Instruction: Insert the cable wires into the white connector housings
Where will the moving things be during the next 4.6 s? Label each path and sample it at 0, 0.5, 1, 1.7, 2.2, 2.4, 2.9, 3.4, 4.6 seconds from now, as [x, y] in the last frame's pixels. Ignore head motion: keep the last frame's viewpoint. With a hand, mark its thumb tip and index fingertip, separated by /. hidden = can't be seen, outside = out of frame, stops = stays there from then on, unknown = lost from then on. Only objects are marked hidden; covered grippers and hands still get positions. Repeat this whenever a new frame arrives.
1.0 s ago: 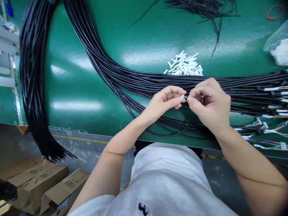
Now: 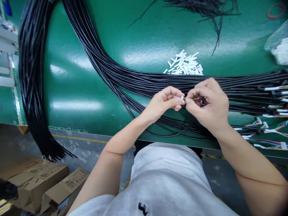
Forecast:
white connector housing: [181, 100] [177, 95] hidden hidden hidden hidden hidden hidden [176, 92]
left hand: [187, 99]/[180, 97] [184, 93]/[182, 93] [180, 89]/[178, 94] [180, 88]/[175, 93] [178, 87]/[173, 93] [181, 90]/[176, 96] [182, 90]/[176, 97] [179, 88]/[175, 94] [181, 88]/[177, 93]
right hand: [187, 99]/[187, 103] [186, 93]/[190, 94] [191, 86]/[194, 89] [183, 96]/[188, 97] [185, 100]/[190, 102] [188, 99]/[189, 100] [190, 99]/[191, 96] [182, 94]/[188, 94] [186, 94]/[189, 91]

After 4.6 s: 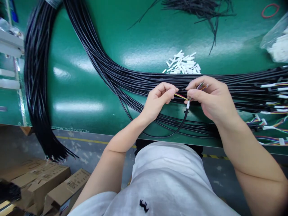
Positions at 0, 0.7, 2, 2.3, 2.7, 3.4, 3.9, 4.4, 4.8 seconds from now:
white connector housing: [174, 91] [176, 91] [177, 95] [178, 96] [178, 96] [178, 96] [178, 97] hidden hidden
left hand: [179, 87]/[176, 91] [186, 99]/[185, 89] [182, 95]/[180, 92] [182, 96]/[180, 92] [182, 98]/[179, 93] [185, 100]/[180, 94] [186, 101]/[179, 95] [179, 85]/[171, 88] [179, 86]/[171, 88]
right hand: [184, 92]/[187, 90] [183, 95]/[181, 98] [184, 98]/[182, 101] [186, 97]/[183, 100] [187, 97]/[184, 101] [186, 97]/[183, 101] [184, 97]/[183, 99] [188, 83]/[191, 88] [192, 79]/[191, 86]

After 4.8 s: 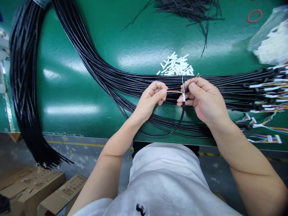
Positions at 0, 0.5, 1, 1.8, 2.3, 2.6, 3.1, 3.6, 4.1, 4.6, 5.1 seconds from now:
left hand: [172, 88]/[165, 90] [171, 87]/[165, 90] [170, 87]/[164, 89] [169, 85]/[162, 90] [168, 85]/[161, 91] [168, 82]/[160, 91] [169, 83]/[159, 92] [167, 84]/[162, 89] stops
right hand: [184, 81]/[185, 88] [181, 83]/[184, 87] [179, 87]/[184, 90] [177, 93]/[181, 92] [180, 89]/[184, 91] [179, 88]/[184, 92] [176, 91]/[181, 92] [176, 91]/[181, 93] [176, 91]/[179, 94] [173, 95]/[177, 95] [174, 94]/[179, 95]

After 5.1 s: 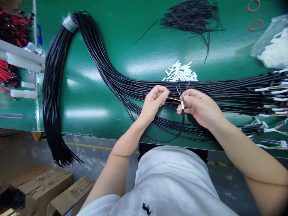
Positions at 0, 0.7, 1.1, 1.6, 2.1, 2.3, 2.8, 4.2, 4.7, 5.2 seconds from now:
black cable with colored wires: [183, 124] [181, 129] [184, 128] [189, 127] [188, 128] [190, 127] [190, 127] [190, 127] [187, 127] [188, 126]
white connector housing: hidden [163, 104] [167, 103] [172, 101] [177, 99] [177, 99] [177, 100] [178, 102] [175, 99] hidden
left hand: [171, 90]/[167, 94] [182, 107]/[179, 100] [177, 102]/[174, 103] [181, 100]/[174, 103] [181, 99]/[178, 96] [182, 99]/[179, 97] [183, 101]/[178, 97] [183, 103]/[178, 100] [181, 99]/[177, 97] [181, 101]/[179, 97]
right hand: [178, 98]/[183, 99] [169, 106]/[179, 110] [175, 101]/[176, 104] [175, 105]/[181, 103] [184, 101]/[185, 104] [183, 101]/[185, 103] [182, 101]/[184, 103] [184, 102]/[182, 103] [180, 101]/[183, 100] [177, 101]/[185, 108]

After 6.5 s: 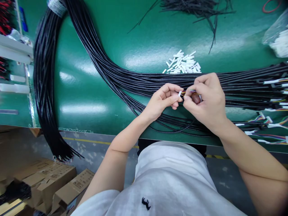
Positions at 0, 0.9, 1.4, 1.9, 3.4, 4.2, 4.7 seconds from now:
left hand: [184, 95]/[181, 91] [186, 100]/[180, 94] [181, 93]/[181, 89] [179, 86]/[178, 89] [184, 95]/[181, 90] [188, 102]/[180, 94] [184, 98]/[183, 91]
right hand: [185, 96]/[186, 97] [185, 97]/[185, 98] [185, 93]/[188, 92] [187, 84]/[190, 89] [188, 95]/[186, 99] [186, 97]/[184, 100] [184, 96]/[185, 96]

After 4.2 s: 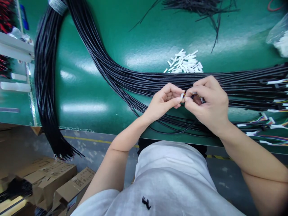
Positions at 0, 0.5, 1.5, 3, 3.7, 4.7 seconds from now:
left hand: [189, 102]/[181, 94] [185, 98]/[184, 90] [185, 96]/[181, 97] [189, 102]/[183, 94] [184, 93]/[182, 90] [180, 93]/[178, 95]
right hand: [187, 96]/[186, 100] [185, 96]/[187, 96] [185, 97]/[187, 100] [186, 98]/[187, 102] [183, 96]/[191, 100] [185, 91]/[191, 94]

